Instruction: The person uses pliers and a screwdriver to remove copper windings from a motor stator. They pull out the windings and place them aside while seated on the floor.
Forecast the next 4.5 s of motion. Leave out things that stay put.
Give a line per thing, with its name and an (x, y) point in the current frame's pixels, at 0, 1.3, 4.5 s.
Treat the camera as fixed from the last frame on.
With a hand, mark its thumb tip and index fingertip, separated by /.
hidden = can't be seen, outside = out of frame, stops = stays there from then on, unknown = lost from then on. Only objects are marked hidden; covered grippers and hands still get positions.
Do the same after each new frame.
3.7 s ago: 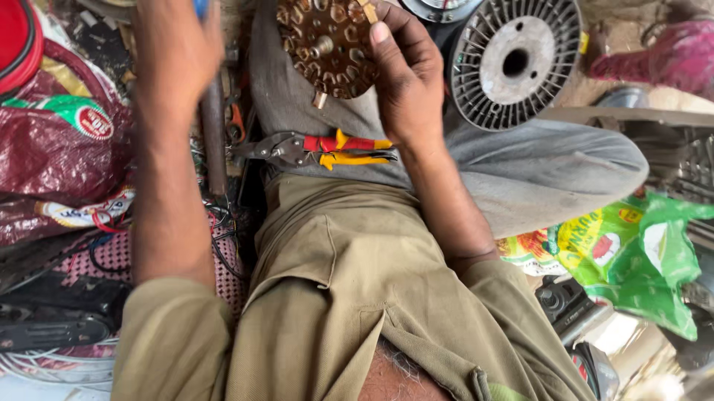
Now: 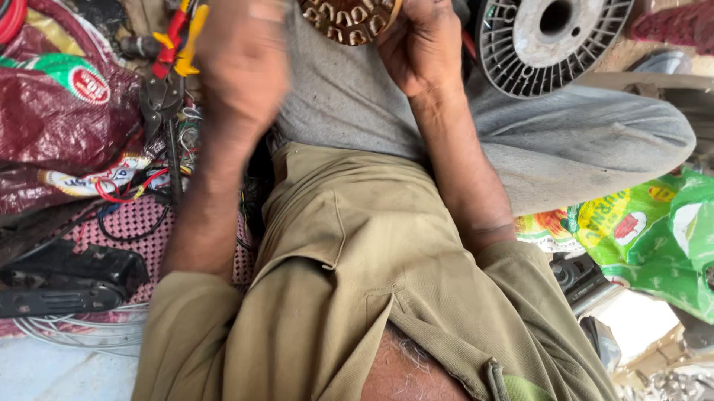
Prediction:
round slotted motor stator: (348, 9) outside (350, 16)
left hand: (264, 18)/(259, 7) (360, 47)/outside outside

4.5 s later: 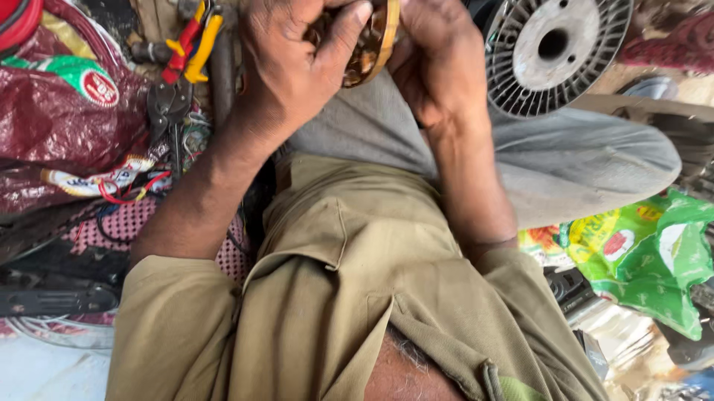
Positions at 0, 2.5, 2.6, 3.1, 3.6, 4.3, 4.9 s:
round slotted motor stator: (357, 36) (350, 27) (350, 21) outside outside (350, 1) (350, 2)
left hand: (357, 6)/(350, 2) (340, 35)/(345, 6) (348, 26)/(347, 8) (366, 55)/(369, 5) (366, 60)/outside (367, 33)/(364, 15) (358, 83)/(374, 18)
right hand: outside outside (582, 7)/outside (390, 22)/outside outside (397, 31)/outside (401, 10)/outside

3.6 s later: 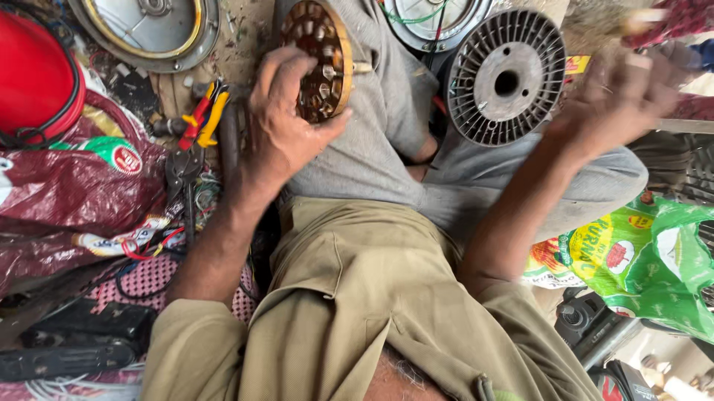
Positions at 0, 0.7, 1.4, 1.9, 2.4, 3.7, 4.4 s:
round slotted motor stator: (316, 62) (330, 72) (331, 72) (337, 65) (342, 60) (335, 93) (340, 87)
left hand: (350, 115)/(315, 60) (347, 95)/(342, 81) (346, 135)/(351, 83) (347, 122)/(352, 63) (356, 108)/(344, 25) (363, 112)/(357, 92) (361, 100)/(356, 94)
right hand: (648, 59)/(672, 48) (373, 90)/(369, 64) (375, 74)/(374, 55) (374, 70)/(375, 42) (557, 55)/(605, 43) (383, 79)/(373, 59) (383, 94)/(365, 83)

